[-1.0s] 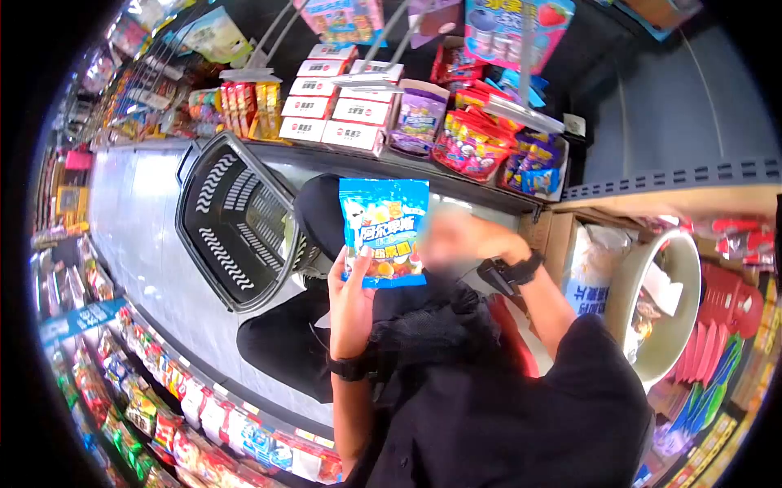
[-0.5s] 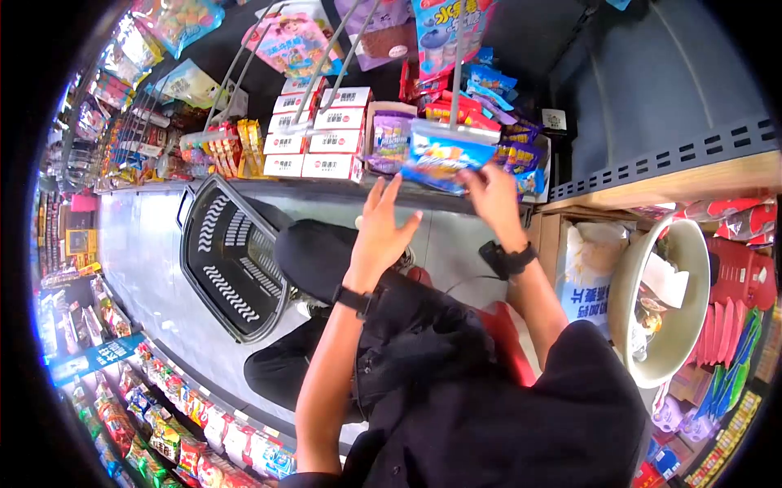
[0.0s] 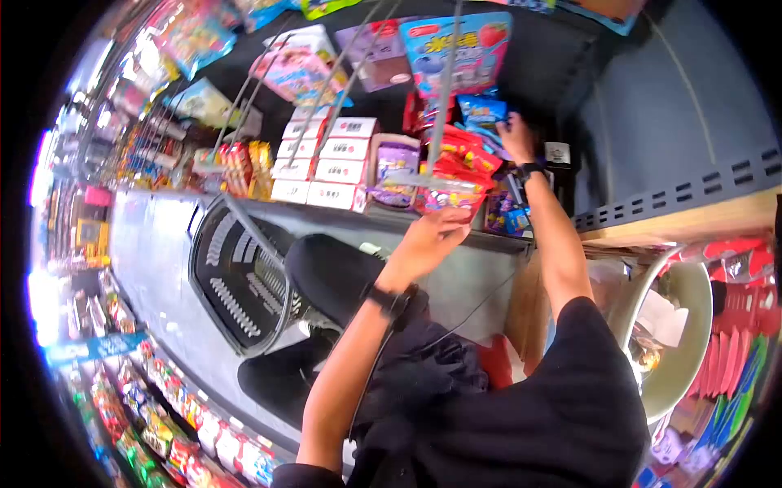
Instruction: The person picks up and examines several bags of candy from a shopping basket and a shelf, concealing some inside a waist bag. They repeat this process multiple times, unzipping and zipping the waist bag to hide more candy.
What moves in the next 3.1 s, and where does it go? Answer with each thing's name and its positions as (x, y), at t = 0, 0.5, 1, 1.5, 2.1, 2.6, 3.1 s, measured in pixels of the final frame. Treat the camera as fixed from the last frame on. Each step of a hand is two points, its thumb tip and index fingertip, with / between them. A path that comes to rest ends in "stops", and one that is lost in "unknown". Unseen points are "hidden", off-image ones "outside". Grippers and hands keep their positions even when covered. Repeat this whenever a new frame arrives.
left hand: (462, 230)/(461, 213) (292, 425)/(289, 421) (308, 425)/(297, 419) (313, 433)/(304, 433) (363, 433)/(353, 431) (342, 416)/(340, 407) (322, 426)/(323, 421)
right hand: (502, 120)/(512, 112) (408, 300)/(410, 302) (331, 362)/(337, 346) (328, 399)/(343, 384) (350, 410)/(350, 400) (352, 404)/(351, 399) (353, 416)/(356, 405)

